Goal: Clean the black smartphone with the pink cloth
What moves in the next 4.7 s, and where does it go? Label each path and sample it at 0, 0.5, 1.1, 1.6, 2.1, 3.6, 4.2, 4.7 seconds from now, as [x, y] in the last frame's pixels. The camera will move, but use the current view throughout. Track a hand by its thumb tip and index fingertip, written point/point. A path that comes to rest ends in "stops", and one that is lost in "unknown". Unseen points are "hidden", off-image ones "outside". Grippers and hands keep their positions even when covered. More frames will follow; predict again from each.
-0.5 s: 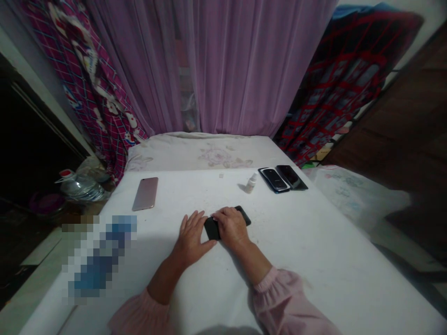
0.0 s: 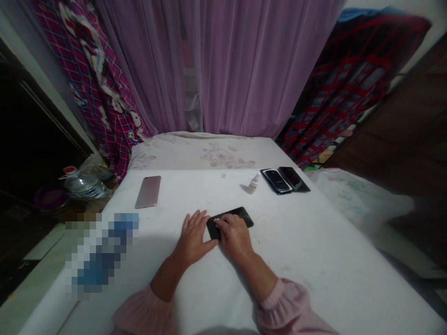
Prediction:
black smartphone: [229, 221] [229, 221] [226, 219] [228, 217] [233, 227] [232, 235] stops
small pink cloth: [217, 221] [221, 222] [240, 218] [244, 205] [253, 219] [254, 220] [248, 223] [246, 224]
left hand: [213, 239]/[210, 219] [213, 239]/[210, 218] [215, 236]/[208, 219] [219, 230]/[221, 210] [223, 235]/[218, 210] [222, 249]/[214, 221] [223, 250]/[212, 225] [221, 248]/[213, 225]
right hand: [223, 224]/[216, 221] [226, 227]/[219, 222] [244, 220]/[238, 217] [246, 206]/[240, 204] [257, 219]/[250, 216] [259, 221]/[252, 218] [250, 227]/[244, 222] [250, 228]/[244, 222]

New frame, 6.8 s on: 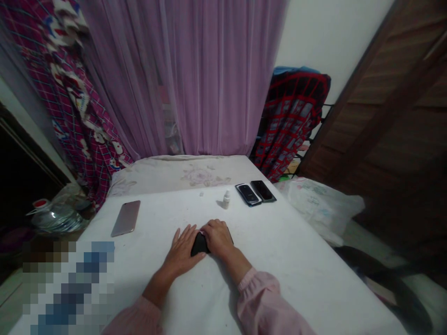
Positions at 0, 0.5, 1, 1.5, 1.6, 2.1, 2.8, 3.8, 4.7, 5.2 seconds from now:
small pink cloth: [202, 232] [217, 236] [232, 241] [225, 226] [226, 227] [223, 230] [222, 230] [215, 232] [209, 231] [232, 226]
right hand: [205, 232]/[201, 232] [229, 228]/[225, 228] [235, 241]/[229, 239] [229, 229]/[224, 226] [228, 230]/[223, 227] [225, 233]/[220, 231] [225, 233]/[219, 231] [219, 235]/[213, 232] [212, 231]/[208, 232] [235, 226]/[232, 225]

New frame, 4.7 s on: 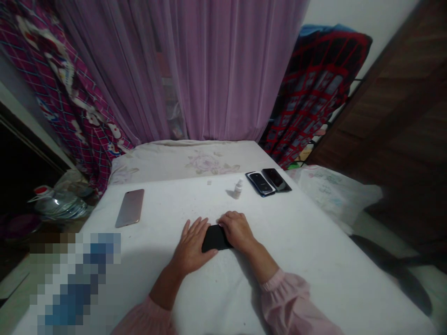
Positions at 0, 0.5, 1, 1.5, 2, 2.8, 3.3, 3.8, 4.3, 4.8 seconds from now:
small pink cloth: [219, 222] [244, 217] [241, 228] [239, 223] [243, 225] [219, 226] [231, 223] [239, 222] [239, 225] [228, 229]
right hand: [224, 222]/[219, 224] [248, 217]/[244, 216] [244, 228]/[239, 226] [241, 223]/[237, 221] [245, 225]/[240, 225] [223, 227]/[216, 227] [234, 225]/[227, 222] [243, 224]/[235, 220] [243, 227]/[235, 223] [233, 231]/[227, 228]

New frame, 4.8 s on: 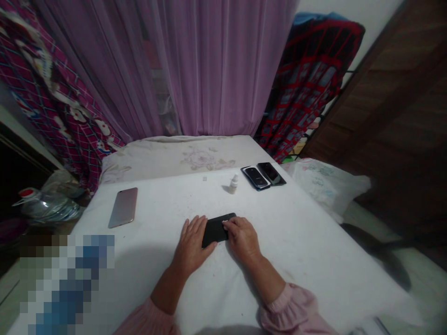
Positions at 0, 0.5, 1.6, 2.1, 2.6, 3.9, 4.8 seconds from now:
small pink cloth: [224, 224] [221, 229] [240, 227] [235, 230] [237, 224] [241, 230] [223, 217]
right hand: [230, 226]/[223, 223] [229, 233]/[220, 230] [245, 232]/[238, 228] [240, 235]/[232, 231] [242, 226]/[235, 223] [245, 234]/[239, 230] [224, 216]/[219, 218]

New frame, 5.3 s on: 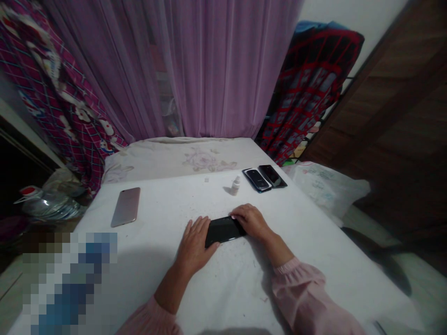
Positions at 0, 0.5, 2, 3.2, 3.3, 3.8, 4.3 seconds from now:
small pink cloth: [233, 217] [219, 220] [209, 214] [233, 214] [228, 217] [213, 223] [237, 214]
right hand: [235, 215]/[229, 216] [222, 219]/[215, 220] [212, 213]/[208, 213] [234, 215]/[228, 215] [229, 217]/[223, 217] [216, 221]/[211, 222] [238, 213]/[235, 214]

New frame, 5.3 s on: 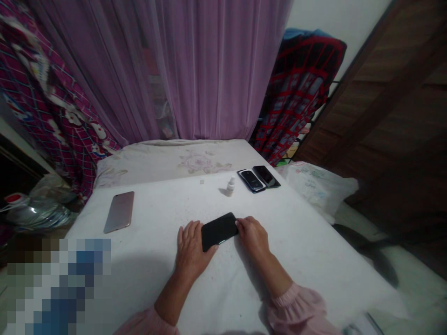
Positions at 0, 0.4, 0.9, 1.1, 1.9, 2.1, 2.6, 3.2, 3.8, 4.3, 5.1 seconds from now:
small pink cloth: [237, 222] [236, 217] [214, 224] [227, 217] [232, 214] [237, 213] [237, 226] [234, 222] [226, 230] [220, 233] [223, 221]
right hand: [239, 222]/[236, 223] [238, 219]/[234, 217] [215, 227]/[211, 225] [227, 220]/[222, 219] [233, 215]/[228, 214] [237, 214]/[233, 212] [239, 228]/[233, 226] [236, 223]/[231, 220] [232, 233]/[224, 231] [225, 237]/[218, 233] [226, 224]/[221, 222]

